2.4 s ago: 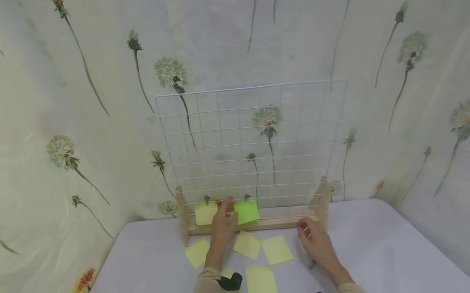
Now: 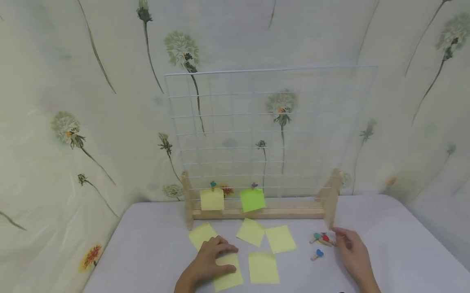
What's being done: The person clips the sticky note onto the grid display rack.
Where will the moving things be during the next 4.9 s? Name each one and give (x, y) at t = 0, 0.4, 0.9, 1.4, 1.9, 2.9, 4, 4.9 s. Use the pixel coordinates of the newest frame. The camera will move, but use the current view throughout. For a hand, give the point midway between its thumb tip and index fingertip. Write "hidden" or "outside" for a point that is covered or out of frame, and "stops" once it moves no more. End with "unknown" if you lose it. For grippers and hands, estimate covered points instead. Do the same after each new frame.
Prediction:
pale yellow sticky note: (228, 274) (226, 274) (227, 266) (227, 258) (231, 253) (226, 251) (222, 234) (219, 200)
left hand: (245, 256) (244, 252) (244, 248) (236, 237) (233, 239) (229, 233) (223, 217) (217, 188)
right hand: (341, 227) (340, 228) (341, 228) (339, 228) (333, 231) (324, 249) stops

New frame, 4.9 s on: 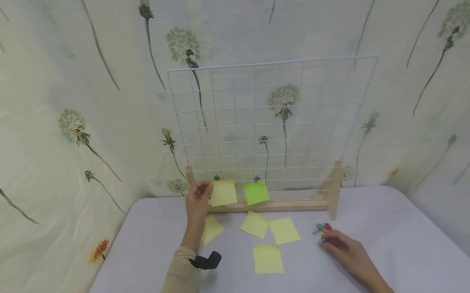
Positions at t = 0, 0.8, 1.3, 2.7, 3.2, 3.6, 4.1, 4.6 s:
pale yellow sticky note: (223, 193) (225, 178) (224, 171) (223, 162) stops
wooden clip with blue heart: (323, 241) (318, 234) (305, 216) (273, 183) (263, 175) (254, 166) (244, 159) (239, 152)
left hand: (221, 182) (222, 171) (221, 162) (220, 151) (220, 149) stops
right hand: (329, 237) (326, 230) (311, 213) (280, 181) (272, 172) (262, 163) (253, 158) (247, 151)

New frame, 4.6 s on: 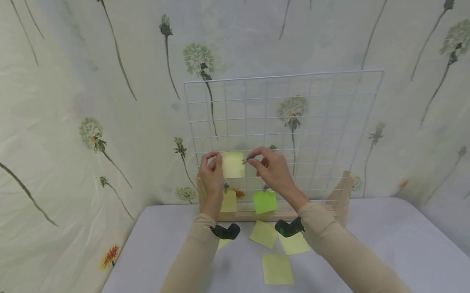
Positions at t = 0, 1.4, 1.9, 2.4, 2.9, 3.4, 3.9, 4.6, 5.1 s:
wooden clip with blue heart: (248, 160) (234, 147) stops
left hand: (229, 153) (229, 154) (229, 154) (228, 154) (229, 154) (229, 154) (229, 155) (229, 162) (230, 167)
right hand: (257, 158) (242, 146) (241, 146) (241, 146) (240, 146) (241, 145) (245, 145) (261, 161) (271, 170)

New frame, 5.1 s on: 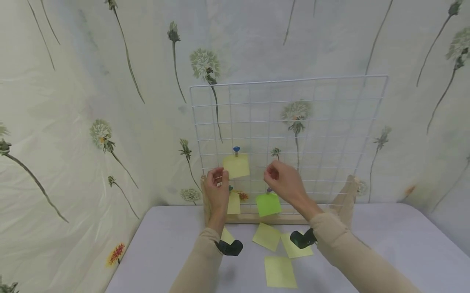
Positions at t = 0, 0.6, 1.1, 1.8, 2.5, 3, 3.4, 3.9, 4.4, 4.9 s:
left hand: (234, 169) (240, 175) (245, 180) (254, 191) (272, 218) (278, 232) (281, 240) (282, 242) (287, 251) (290, 258)
right hand: (275, 173) (291, 181) (303, 190) (319, 203) (332, 218) (340, 223) (351, 230) (359, 234) (363, 233) (356, 234)

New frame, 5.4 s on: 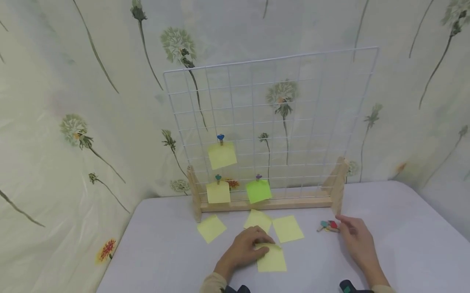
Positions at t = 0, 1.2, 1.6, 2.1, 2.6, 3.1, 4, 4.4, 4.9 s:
pale yellow sticky note: (272, 258) (263, 238) (264, 236) (265, 236) (265, 235) (265, 234) (257, 228) (263, 222) (260, 217)
left hand: (279, 241) (267, 221) (265, 219) (264, 219) (264, 219) (263, 218) (259, 210) (263, 206) (260, 200)
right hand: (345, 216) (334, 220) (333, 224) (333, 222) (336, 219) (342, 216) stops

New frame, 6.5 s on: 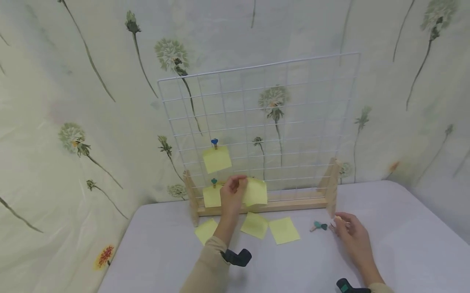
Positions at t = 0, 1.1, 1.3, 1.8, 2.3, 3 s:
pale yellow sticky note: (255, 191) (255, 180) (255, 178) (253, 168) (253, 163) (251, 159)
wooden clip with red heart: (340, 220) (326, 217) (323, 216) (320, 208) (317, 206) (307, 206)
left hand: (255, 176) (254, 165) (253, 164) (249, 157) (250, 151) (248, 148)
right hand: (342, 212) (328, 212) (325, 211) (324, 204) (321, 203) (314, 202)

